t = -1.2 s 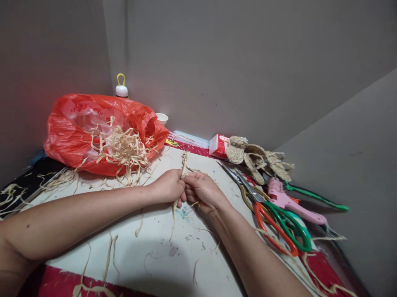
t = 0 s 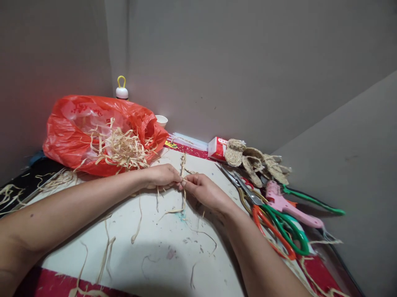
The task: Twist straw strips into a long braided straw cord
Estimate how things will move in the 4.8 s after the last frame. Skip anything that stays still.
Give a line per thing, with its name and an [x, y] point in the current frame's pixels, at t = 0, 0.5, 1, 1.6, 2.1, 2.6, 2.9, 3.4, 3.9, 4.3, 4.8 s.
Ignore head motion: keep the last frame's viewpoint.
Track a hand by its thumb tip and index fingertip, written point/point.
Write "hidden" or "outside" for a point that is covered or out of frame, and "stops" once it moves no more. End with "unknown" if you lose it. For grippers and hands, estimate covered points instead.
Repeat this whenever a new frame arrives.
tangled bunch of straw strips: [123, 148] [123, 148] [123, 148] [123, 148] [123, 148] [123, 148] [123, 148] [123, 148] [123, 148] [123, 148] [126, 156]
left hand: [185, 182]/[182, 189] [185, 182]/[179, 186] [186, 178]/[176, 179] [187, 177]/[184, 182] [189, 182]/[183, 186] [185, 184]/[179, 188] [180, 183]/[178, 191] [178, 207]/[183, 210] [202, 194]/[190, 204] [132, 127]/[132, 132] [134, 139]/[131, 137]
right hand: [181, 183]/[180, 191] [185, 185]/[188, 193] [182, 186]/[180, 193] [171, 235]/[182, 251] [180, 177]/[186, 187] [183, 179]/[194, 188] [181, 181]/[188, 188] [178, 182]/[182, 188] unknown

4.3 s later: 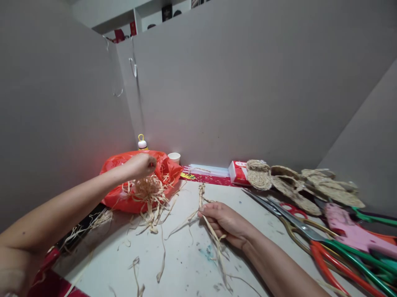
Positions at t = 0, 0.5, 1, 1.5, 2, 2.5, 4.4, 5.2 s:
tangled bunch of straw strips: [149, 191] [149, 192] [154, 182] [155, 188] [155, 188] [155, 187] hidden [153, 191]
left hand: [150, 169]/[151, 173] [154, 177]/[152, 177] [154, 138]/[151, 143] [148, 136]/[148, 141] [149, 158]/[152, 152] [163, 171]/[160, 175] unknown

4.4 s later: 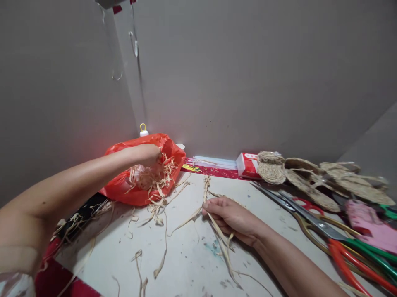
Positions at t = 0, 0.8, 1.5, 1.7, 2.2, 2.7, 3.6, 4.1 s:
tangled bunch of straw strips: hidden [157, 184] [156, 176] [154, 174] [155, 177] [150, 171] stops

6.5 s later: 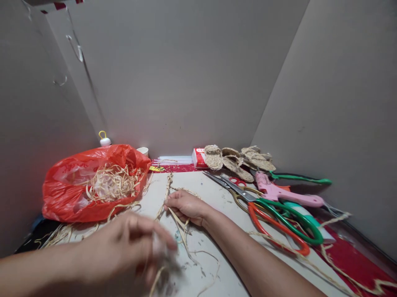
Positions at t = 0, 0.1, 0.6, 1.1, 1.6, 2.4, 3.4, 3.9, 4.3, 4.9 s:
braided straw cord: [169, 189] [170, 190] [168, 190] [166, 191] [164, 192] [165, 192] [160, 194] [162, 195] stops
single straw strip: [156, 279] [131, 249] [138, 230] [139, 228] [180, 221] [176, 227] hidden hidden hidden hidden
left hand: [154, 250]/[160, 246] [163, 202]/[165, 195] [169, 197]/[167, 205] [172, 198]/[170, 210] [169, 203]/[167, 207] [169, 201]/[165, 203] stops
right hand: [165, 204]/[168, 209] [165, 203]/[168, 209] [165, 201]/[170, 208] [164, 205]/[170, 213] [164, 206]/[171, 213] [168, 199]/[177, 207] [146, 241]/[152, 254] [168, 205]/[181, 211] [166, 201]/[175, 211] [172, 207]/[183, 217]

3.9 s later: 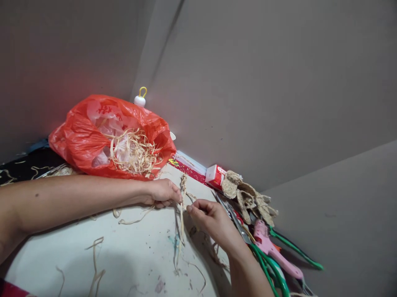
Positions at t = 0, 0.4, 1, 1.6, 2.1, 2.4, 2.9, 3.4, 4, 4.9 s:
left hand: [189, 203]/[179, 201] [187, 202]/[179, 199] [185, 200]/[180, 199] [187, 199]/[183, 201] [185, 199]/[183, 201] [188, 198]/[183, 200] [181, 199]/[179, 204] [184, 201]/[182, 201] [186, 201]/[181, 202] [188, 198]/[183, 199]
right hand: [187, 206]/[197, 219] [187, 201]/[191, 214] [185, 207]/[193, 222] [184, 204]/[187, 219] [183, 202]/[180, 210] [183, 199]/[184, 211] [185, 201]/[189, 214] [177, 199]/[173, 211] [179, 206]/[175, 218] [182, 199]/[178, 205]

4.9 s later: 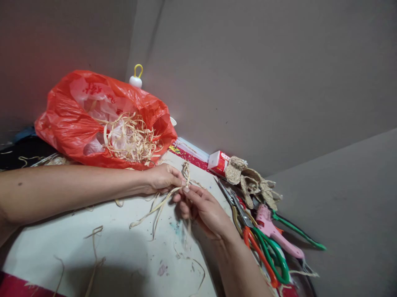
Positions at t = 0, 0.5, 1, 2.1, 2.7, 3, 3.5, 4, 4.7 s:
left hand: [189, 185]/[184, 186] [188, 188]/[187, 184] [187, 187]/[188, 182] [182, 191]/[183, 188] [183, 203]/[195, 196] [191, 233]/[214, 227] [188, 192]/[187, 194] [183, 194]/[181, 203] [185, 195]/[179, 199]
right hand: [182, 187]/[179, 193] [186, 187]/[187, 198] [186, 186]/[186, 197] [182, 191]/[185, 199] [181, 195]/[186, 201] [183, 190]/[182, 197] [188, 190]/[188, 200] [184, 195]/[185, 205] [187, 195]/[192, 204]

